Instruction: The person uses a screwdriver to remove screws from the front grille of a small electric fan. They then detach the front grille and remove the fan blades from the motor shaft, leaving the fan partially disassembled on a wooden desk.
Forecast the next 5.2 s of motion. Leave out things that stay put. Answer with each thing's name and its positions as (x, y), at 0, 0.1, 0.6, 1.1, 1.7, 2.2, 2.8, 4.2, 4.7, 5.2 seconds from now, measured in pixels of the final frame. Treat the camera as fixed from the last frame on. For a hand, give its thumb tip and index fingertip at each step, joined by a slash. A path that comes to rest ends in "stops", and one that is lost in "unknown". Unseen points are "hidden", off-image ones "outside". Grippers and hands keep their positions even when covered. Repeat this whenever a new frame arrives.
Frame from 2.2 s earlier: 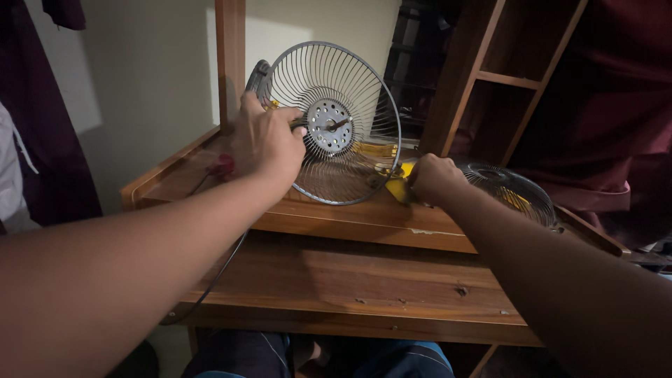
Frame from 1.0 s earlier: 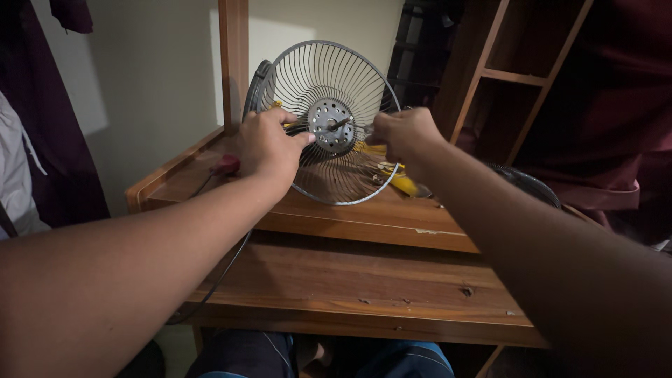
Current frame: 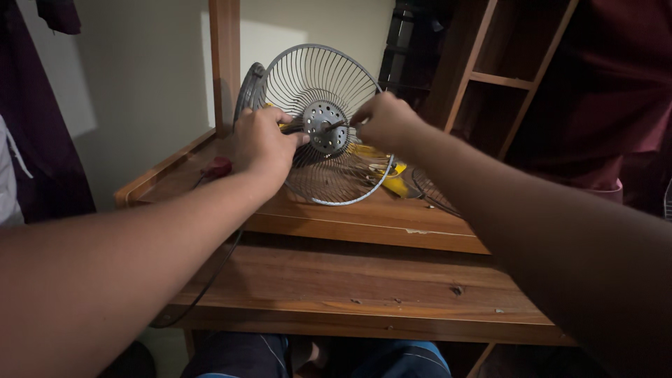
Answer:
right hand: (362, 130)/(352, 127) (363, 130)/(347, 125) (360, 121)/(356, 129) (362, 137)/(358, 130) (366, 125)/(361, 119) (370, 112)/(372, 120) (364, 117)/(358, 114) (364, 121)/(369, 130) (369, 116)/(371, 109) (368, 122)/(369, 124)

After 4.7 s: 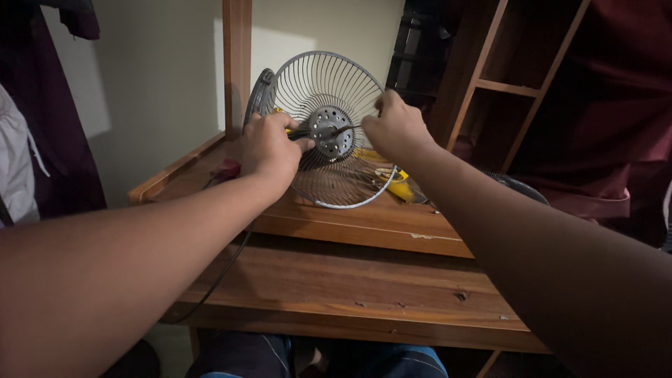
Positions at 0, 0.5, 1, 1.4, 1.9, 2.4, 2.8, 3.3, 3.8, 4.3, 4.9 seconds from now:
clear-handled screwdriver: (359, 126) (364, 130) (365, 132) (360, 135) (367, 139) (367, 129) (370, 135) (365, 130) (367, 135) (370, 137) (363, 135)
right hand: (375, 126)/(377, 118) (374, 131)/(375, 133) (374, 125)/(373, 134) (364, 136)/(367, 131) (378, 136)/(370, 139) (375, 136)/(360, 127) (381, 124)/(375, 133) (371, 134)/(362, 126) (371, 135)/(373, 140) (381, 146)/(367, 139) (366, 142)/(367, 132)

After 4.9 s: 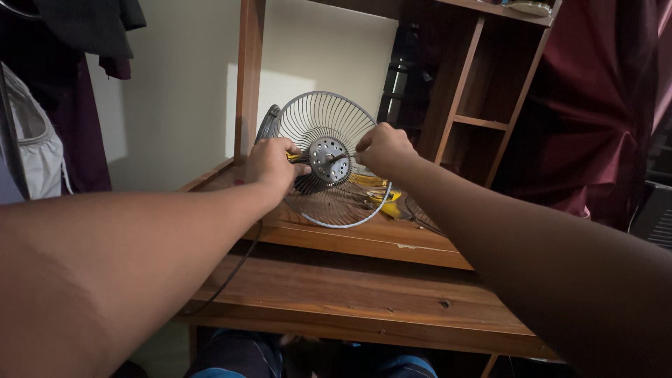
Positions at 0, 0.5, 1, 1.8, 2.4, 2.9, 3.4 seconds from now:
clear-handled screwdriver: (356, 155) (366, 155) (369, 150) (378, 152) stops
right hand: (359, 161)/(359, 154) (376, 154)/(375, 154) (382, 148)/(376, 144) (393, 146)/(399, 145) (394, 148)/(397, 141) (390, 144)/(398, 142) (388, 140)/(396, 145)

